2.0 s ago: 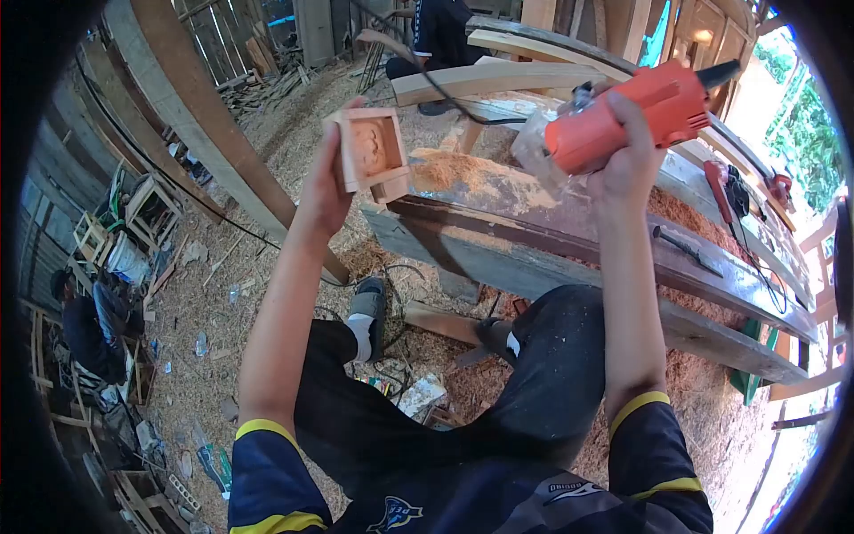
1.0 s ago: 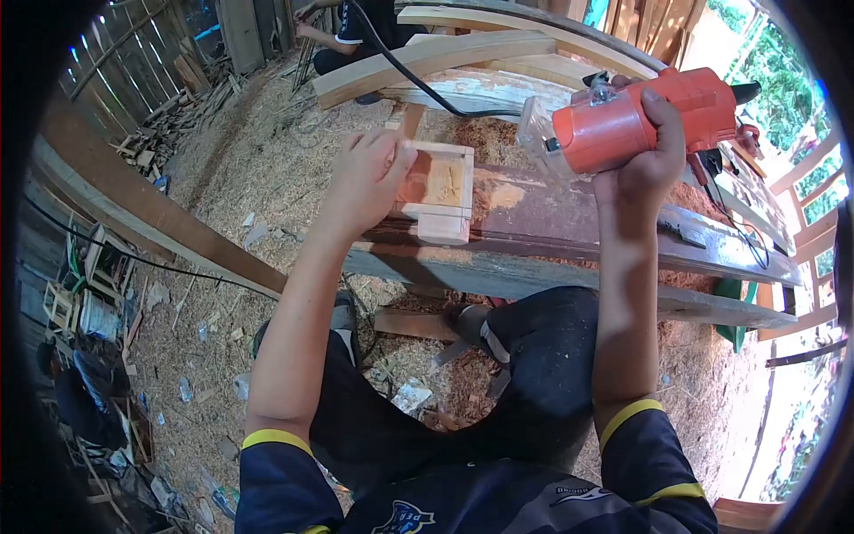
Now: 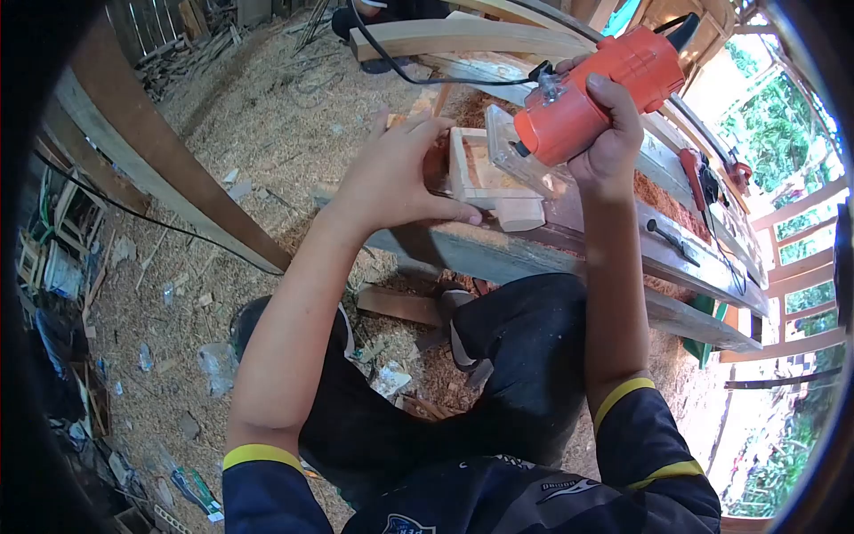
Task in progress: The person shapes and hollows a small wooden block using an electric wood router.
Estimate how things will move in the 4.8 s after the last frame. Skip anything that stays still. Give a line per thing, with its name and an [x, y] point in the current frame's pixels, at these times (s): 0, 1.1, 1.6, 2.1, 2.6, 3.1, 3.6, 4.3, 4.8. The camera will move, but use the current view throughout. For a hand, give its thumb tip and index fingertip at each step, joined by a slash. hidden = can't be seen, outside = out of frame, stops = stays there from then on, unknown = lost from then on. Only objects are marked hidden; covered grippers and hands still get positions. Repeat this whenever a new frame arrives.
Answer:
orange electric wood router: [590, 103] [550, 89] [559, 82] [560, 84] [563, 83] [604, 93] [573, 98] [563, 101] [595, 103]
small hollowed wooden block: [488, 176] [482, 171] [486, 169] [487, 168] [488, 167] [488, 159] [486, 182] [489, 169] [490, 154]
left hand: [471, 224]/[444, 123] [473, 213]/[447, 120] [472, 213]/[446, 124] [470, 213]/[446, 126] [469, 214]/[445, 127] [491, 215]/[444, 134] [473, 226]/[457, 129] [483, 207]/[463, 99] [495, 207]/[449, 106]
right hand: [591, 80]/[596, 43] [529, 99]/[539, 47] [526, 104]/[537, 56] [525, 109]/[543, 60] [529, 102]/[542, 55] [630, 76]/[618, 41] [585, 85]/[575, 50] [557, 118]/[556, 70] [612, 99]/[610, 59]

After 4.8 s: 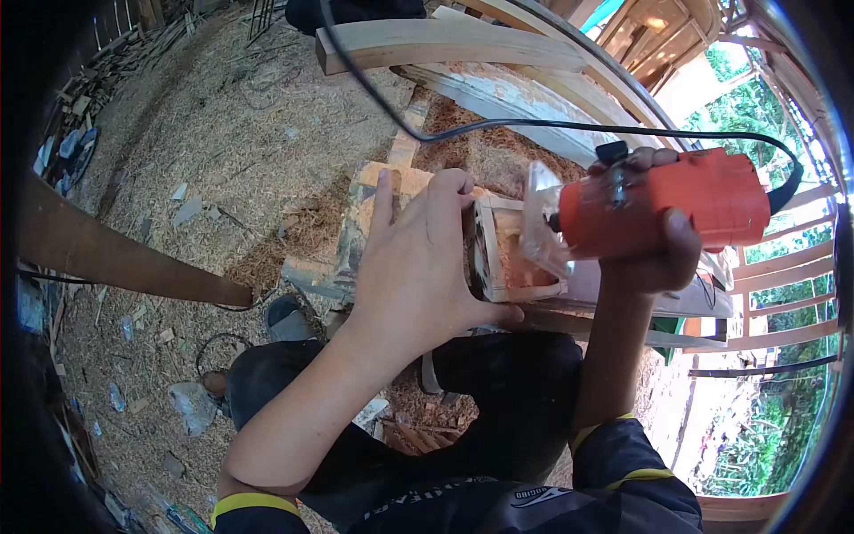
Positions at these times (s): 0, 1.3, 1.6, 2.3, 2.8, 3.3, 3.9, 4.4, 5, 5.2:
orange electric wood router: [651, 208] [622, 185] [624, 182] [643, 193] [625, 194] stops
small hollowed wooden block: [514, 250] [522, 261] [529, 269] [519, 257] [517, 264] stops
left hand: [512, 309]/[463, 177] [503, 307]/[457, 184] [512, 311]/[455, 190] [510, 311]/[474, 206] stops
right hand: [679, 221]/[675, 148] [590, 203]/[600, 123] [582, 205]/[606, 111] [657, 199]/[652, 132] [592, 209]/[609, 129] [583, 202]/[613, 125] [594, 205]/[617, 123] stops

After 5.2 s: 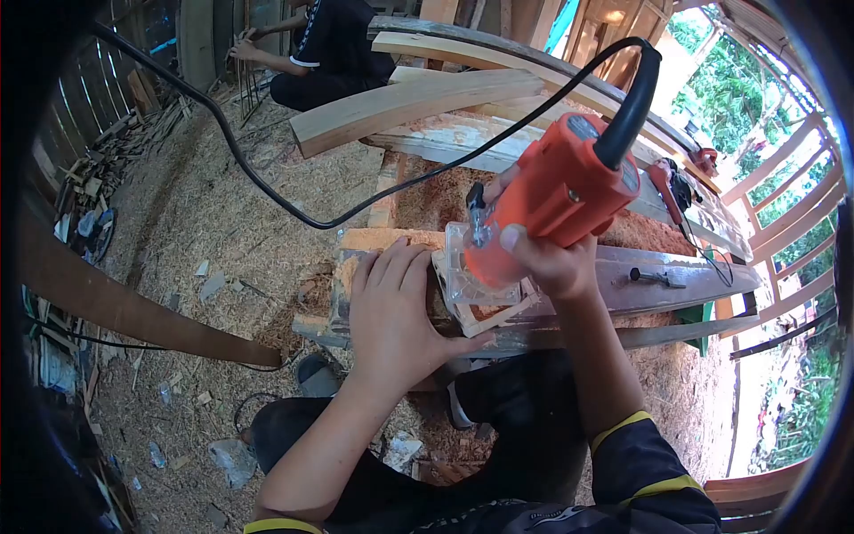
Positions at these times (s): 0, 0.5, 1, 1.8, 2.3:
orange electric wood router: [544, 203] [542, 205] [554, 195] [547, 198] [533, 189]
left hand: [476, 336]/[425, 254] [477, 337]/[423, 256] [477, 339]/[422, 256] [468, 334]/[424, 258] [471, 336]/[415, 288]
right hand: [504, 234]/[520, 147] [505, 235]/[516, 152] [546, 204]/[546, 136] [560, 178]/[551, 123] [547, 159]/[542, 117]

